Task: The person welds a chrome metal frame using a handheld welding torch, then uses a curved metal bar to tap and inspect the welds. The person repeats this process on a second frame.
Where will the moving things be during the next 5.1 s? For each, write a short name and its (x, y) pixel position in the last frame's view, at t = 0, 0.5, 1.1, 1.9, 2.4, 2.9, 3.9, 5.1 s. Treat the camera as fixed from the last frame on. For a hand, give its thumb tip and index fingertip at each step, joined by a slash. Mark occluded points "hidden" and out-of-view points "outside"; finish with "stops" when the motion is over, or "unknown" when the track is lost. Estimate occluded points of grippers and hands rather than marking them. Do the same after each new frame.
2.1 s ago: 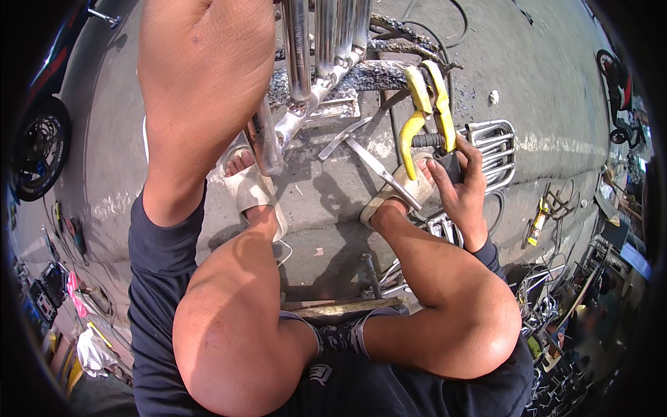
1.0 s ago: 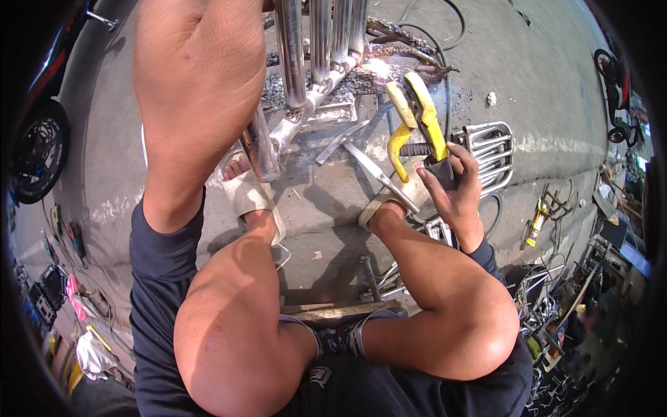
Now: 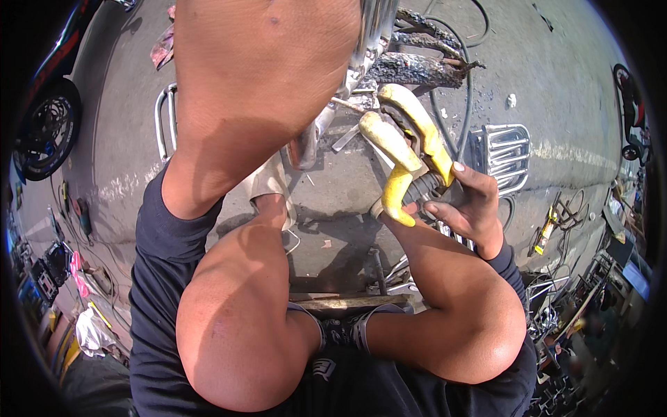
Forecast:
chrome tube rack frame: (369, 36) (375, 33) (373, 36) (363, 44) outside outside (278, 42) (317, 29)
yellow welding electrode holder: (422, 156) (419, 156) (416, 155) (446, 148) (488, 143) (513, 117) (447, 114) (433, 109)
curved metal chipping hammer: (352, 136) (352, 136) (352, 136) (352, 136) (352, 136) (352, 136) (352, 136) (420, 143)
right hand: (423, 212)/(458, 169) (425, 213)/(454, 170) (421, 212)/(451, 168) (442, 205)/(472, 143) (492, 178)/(479, 143) (499, 123)/(504, 127) (447, 134)/(459, 112) (406, 157)/(406, 139)

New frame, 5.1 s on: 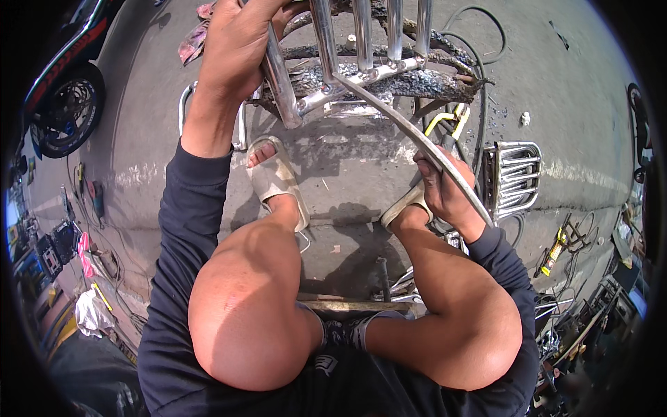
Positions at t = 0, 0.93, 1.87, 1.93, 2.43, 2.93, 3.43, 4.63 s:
chrome tube rack frame: (339, 42) (319, 41) (352, 48) (351, 51) (357, 45) (346, 18) (358, 3) (387, 69)
yellow welding electrode holder: (450, 125) (450, 125) (450, 125) (450, 125) (450, 125) (450, 125) (462, 134) hidden
curved metal chipping hammer: (425, 149) (393, 129) (433, 127) (457, 139) (424, 127) (394, 188) (380, 190) (380, 190)
left hand: outside outside outside outside outside (275, 21)/(265, 13) (281, 34)/(248, 22) unknown
right hand: (416, 166)/(417, 149) (408, 162)/(405, 146) (421, 167)/(422, 164) (426, 171)/(423, 166) (418, 163)/(422, 163) (408, 201)/(412, 193) (424, 159)/(433, 152) unknown

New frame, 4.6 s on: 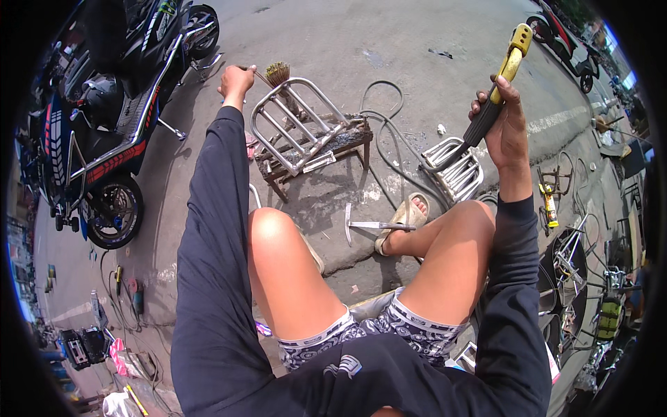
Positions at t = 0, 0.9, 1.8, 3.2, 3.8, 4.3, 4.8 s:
yellow welding electrode holder: (501, 83) (413, 124) (408, 130) (370, 153) (409, 118) (430, 169) (408, 171)
long thin welding rod: (267, 81) hidden hidden (270, 109) (327, 68) hidden hidden
left hand: (255, 67)/(245, 71) (266, 77)/(261, 75) (264, 77)/(258, 79) (331, 113)/(344, 105) (225, 99)/(222, 97) (266, 338)/(277, 335) (202, 293)/(229, 307)
right hand: (502, 82)/(490, 82) (405, 139)/(412, 130) (400, 142)/(400, 133) (373, 163)/(368, 163) (408, 119)/(412, 120) (417, 159)/(417, 166) (404, 165)/(405, 170)

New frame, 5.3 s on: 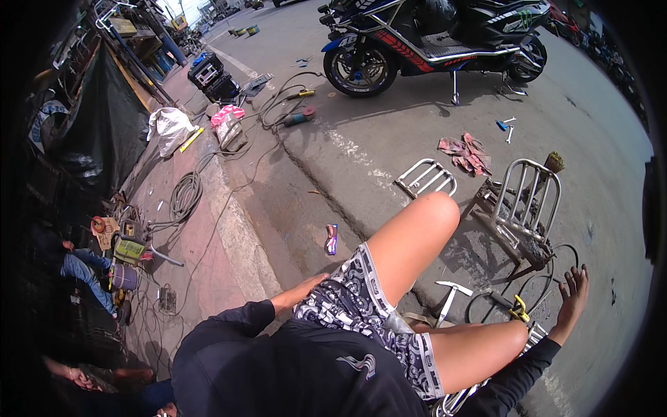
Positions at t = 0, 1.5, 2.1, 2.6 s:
left hand: (329, 281)/(338, 290) (302, 284)/(312, 284) (299, 289)/(312, 287) (344, 244)/(345, 244)
right hand: (584, 276)/(583, 266) (540, 255)/(542, 252) (546, 261)/(546, 258) (544, 256)/(545, 254)

